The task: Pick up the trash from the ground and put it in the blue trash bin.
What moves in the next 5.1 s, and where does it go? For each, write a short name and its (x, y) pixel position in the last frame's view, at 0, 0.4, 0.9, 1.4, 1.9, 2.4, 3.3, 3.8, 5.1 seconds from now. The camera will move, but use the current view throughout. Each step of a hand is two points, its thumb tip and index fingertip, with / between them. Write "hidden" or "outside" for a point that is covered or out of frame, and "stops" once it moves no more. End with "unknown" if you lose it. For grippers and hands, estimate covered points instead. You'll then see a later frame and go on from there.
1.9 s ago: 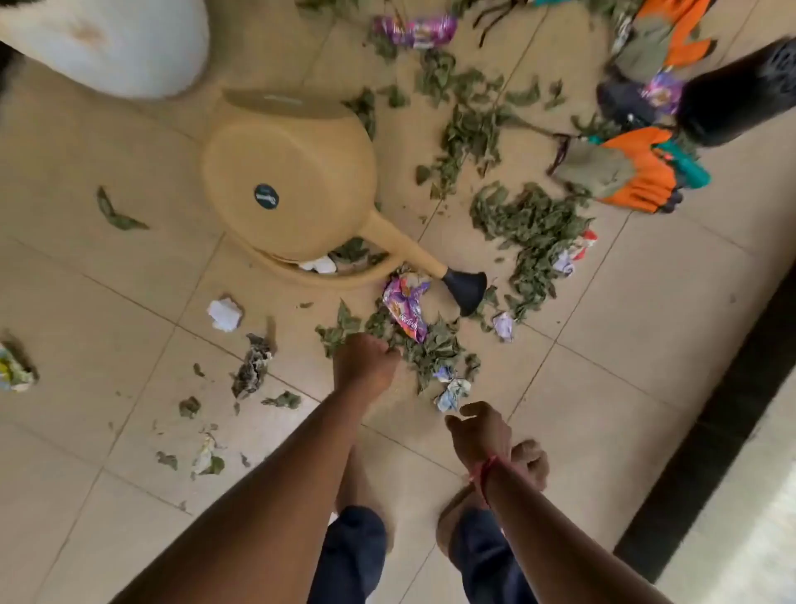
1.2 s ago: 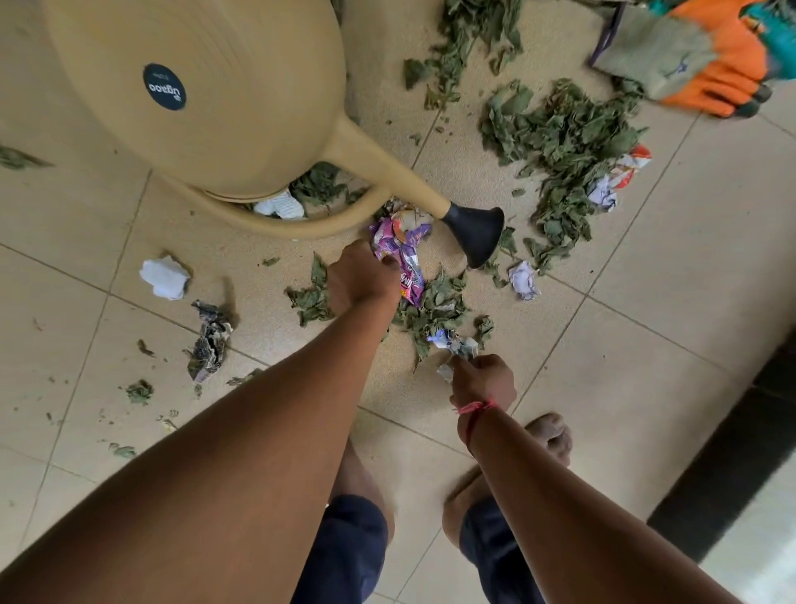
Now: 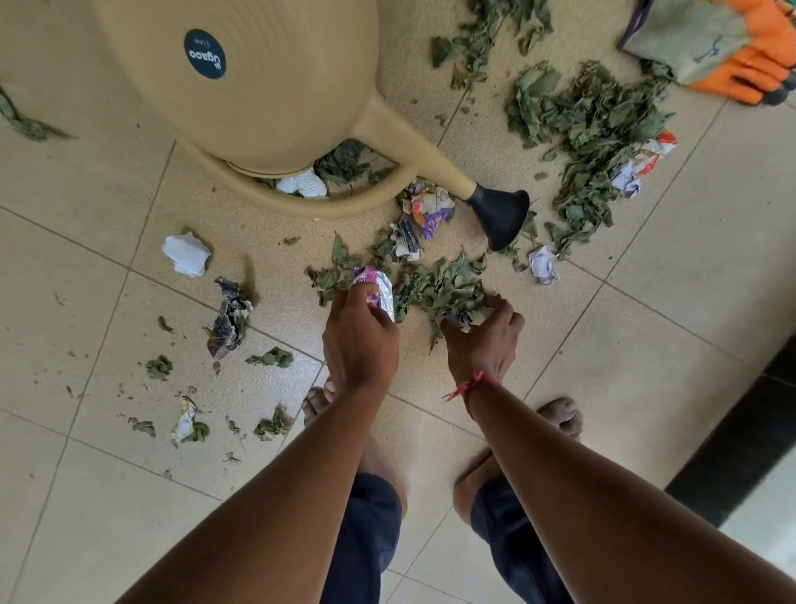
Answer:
purple foil snack wrapper: (377, 290) (374, 296) (416, 306) (416, 352) hidden hidden outside outside outside
crumpled blue-grey printed scrap: (470, 323) (477, 315) (531, 330) (519, 385) hidden hidden hidden hidden hidden
left hand: (370, 305)/(366, 283) (371, 314)/(368, 292) (407, 331)/(413, 303) (388, 370)/(336, 273) unknown
right hand: (441, 318)/(485, 300) (461, 326)/(496, 299) (522, 335)/(541, 314) (527, 404)/(531, 352) unknown

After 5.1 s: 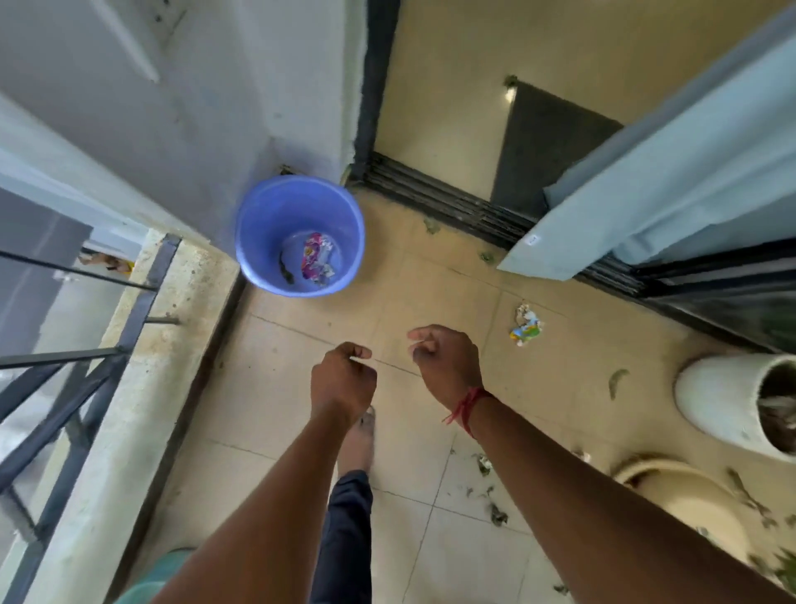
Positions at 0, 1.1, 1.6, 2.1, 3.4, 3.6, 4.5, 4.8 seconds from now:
yellow, green and white wrapper: (526, 325) (526, 325) (526, 325) (533, 322) (291, 254) (304, 255) hidden hidden
crumpled white paper wad: (583, 456) (583, 456) (583, 454) (582, 452) (330, 247) (328, 229) hidden hidden
left hand: (363, 377)/(374, 360) (595, 472)/(598, 460) (546, 350)/(541, 337) (526, 334)/(529, 313) (314, 259)/(282, 254) (308, 282)/(281, 279) (639, 514)/(635, 501) (674, 576)/(666, 554)
right hand: (423, 351)/(407, 341) (659, 498)/(652, 488) (588, 432)/(585, 430) (573, 448)/(579, 451) (336, 254)/(337, 243) (366, 267)/(354, 247) (650, 534)/(647, 526) (682, 597)/(681, 596)

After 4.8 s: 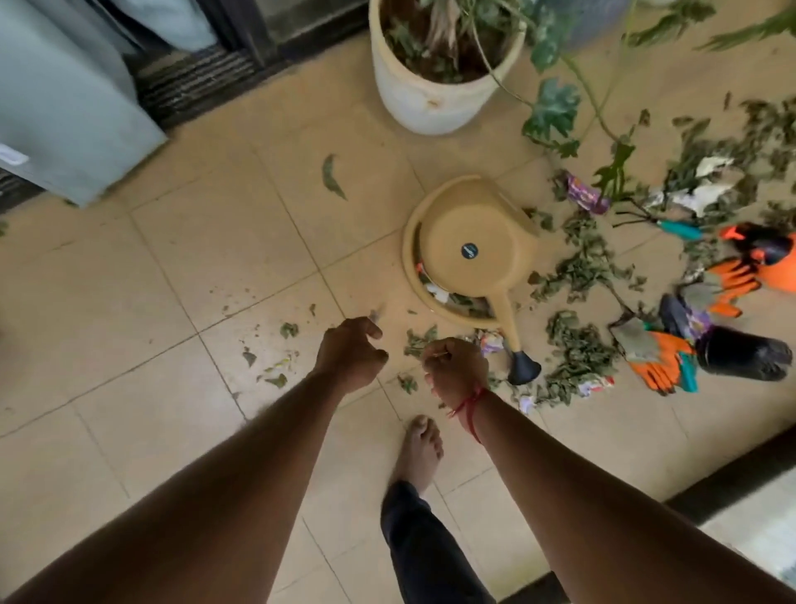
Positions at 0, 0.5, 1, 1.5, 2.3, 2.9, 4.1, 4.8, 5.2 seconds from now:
large dark crumpled newspaper piece: (351, 332) (351, 332) (365, 321) (365, 306) (409, 327) (445, 299) (423, 334) hidden hidden
beige watering can: (475, 245) (475, 245) (475, 245) (483, 237) (493, 218) (572, 188) (640, 244) stops
white paper with orange corner: (434, 288) (434, 288) (434, 288) (434, 288) (434, 288) (434, 288) (434, 288) (433, 282) (443, 272)
left hand: (384, 350)/(380, 331) (427, 370)/(426, 357) (362, 328)/(353, 314) (371, 308)/(368, 305) (408, 304)/(407, 315) (454, 271)/(445, 288) (441, 311)/(431, 311) (421, 274)/(415, 261) (427, 271)/(429, 265)
right hand: (420, 358)/(419, 358) (472, 358)/(467, 359) (435, 333)/(430, 334) (454, 322)/(450, 313) (470, 317)/(471, 306) (596, 249)/(607, 240) (576, 320)/(567, 327) (506, 335)/(501, 330) (496, 336)/(503, 335)

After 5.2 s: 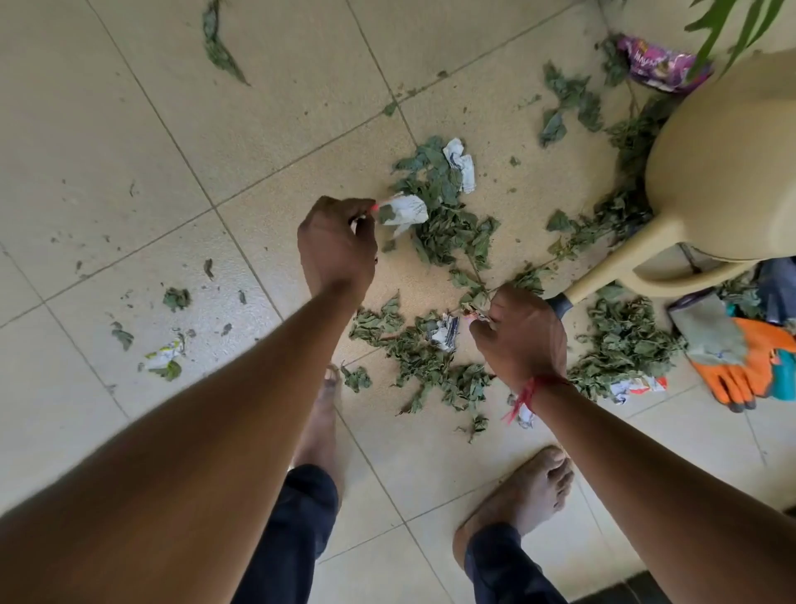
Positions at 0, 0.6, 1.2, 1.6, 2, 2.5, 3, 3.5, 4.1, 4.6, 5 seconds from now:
large dark crumpled newspaper piece: hidden (342, 227) (328, 244) (349, 287) (302, 308) outside hidden hidden hidden hidden hidden
white paper with orange corner: (400, 212) (386, 201) (360, 220) (363, 228) (327, 236) (39, 380) hidden hidden outside outside hidden
crumpled purple-orange wrapper: (479, 319) (490, 226) (476, 217) (505, 221) (536, 244) (266, 487) hidden hidden outside outside hidden
crumpled white paper strip: (460, 163) (460, 163) (460, 160) (502, 158) (518, 171) (187, 324) hidden hidden hidden hidden hidden
left hand: (366, 209)/(370, 197) (358, 216)/(356, 219) (340, 243)/(335, 235) (332, 254)/(342, 225) (278, 267)/(297, 240) outside unknown
right hand: (482, 319)/(493, 318) (498, 196)/(481, 209) (472, 174)/(478, 170) (509, 181)/(511, 191) (539, 198)/(541, 160) (213, 310)/(259, 300) unknown

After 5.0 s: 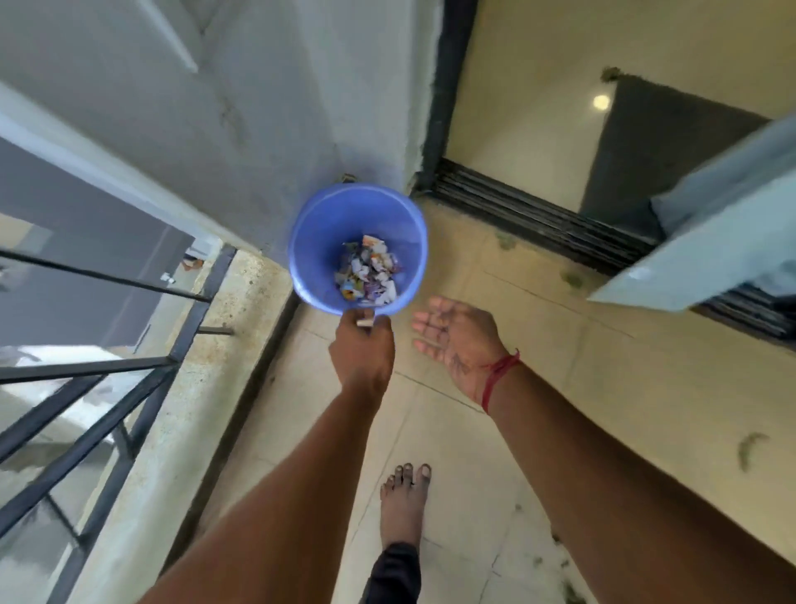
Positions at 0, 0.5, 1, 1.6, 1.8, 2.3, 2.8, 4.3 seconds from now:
left hand: (381, 316)/(378, 317) outside outside outside outside outside outside outside
right hand: (436, 318)/(426, 305) outside outside outside outside outside outside outside

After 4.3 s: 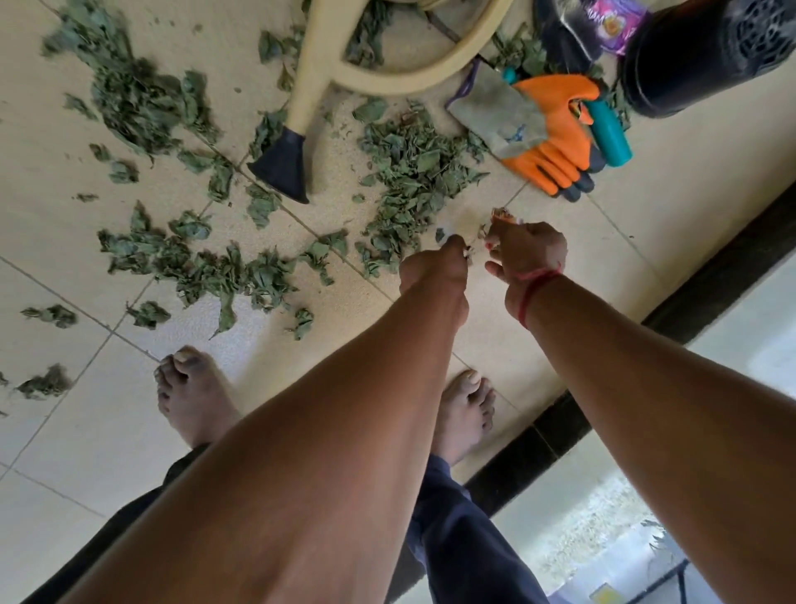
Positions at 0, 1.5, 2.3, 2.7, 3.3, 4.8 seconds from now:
small black-and-white printed scrap: (445, 238) hidden outside outside hidden hidden
red and white crumpled wrapper: (496, 224) hidden outside outside hidden hidden

